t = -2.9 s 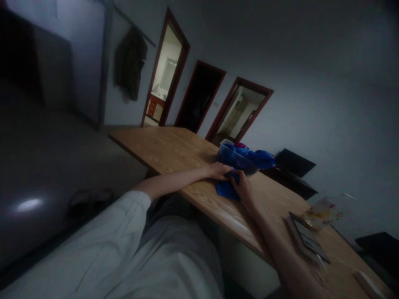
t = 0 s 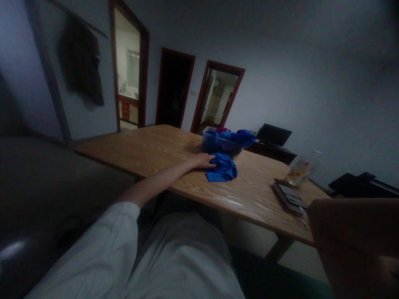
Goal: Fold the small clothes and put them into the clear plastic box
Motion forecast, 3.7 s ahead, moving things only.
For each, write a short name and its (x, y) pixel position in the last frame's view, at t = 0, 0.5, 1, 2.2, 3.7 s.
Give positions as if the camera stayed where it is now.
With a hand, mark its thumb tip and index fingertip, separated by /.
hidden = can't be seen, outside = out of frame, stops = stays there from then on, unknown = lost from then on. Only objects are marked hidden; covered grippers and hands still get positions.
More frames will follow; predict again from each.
left hand: (216, 166)/(214, 162) (216, 162)/(215, 155) (213, 158)/(213, 154) (220, 162)/(214, 159) (220, 163)/(216, 159)

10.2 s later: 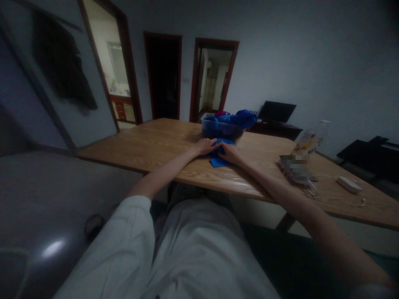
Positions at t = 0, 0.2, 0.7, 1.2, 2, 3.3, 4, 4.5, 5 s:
right hand: (218, 152)/(219, 147) (218, 152)/(218, 147) (219, 153)/(219, 148) (218, 151)/(219, 149) (218, 150)/(217, 148) (218, 151)/(217, 149) (219, 151)/(220, 145) (223, 148)/(224, 145) (226, 147)/(224, 144)

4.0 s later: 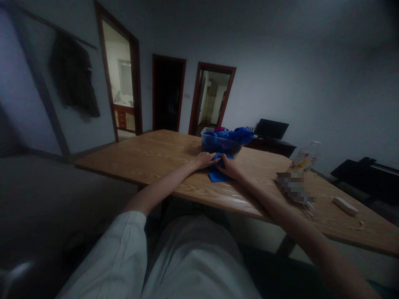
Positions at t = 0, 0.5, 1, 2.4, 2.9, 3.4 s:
left hand: (220, 160)/(215, 158) (222, 159)/(219, 155) (221, 164)/(219, 156) (216, 154)/(220, 153) (221, 159)/(222, 151) unknown
right hand: (217, 165)/(218, 160) (221, 163)/(222, 160) (224, 162)/(222, 159) (221, 160)/(219, 157) (222, 159)/(221, 153) (222, 164)/(221, 151)

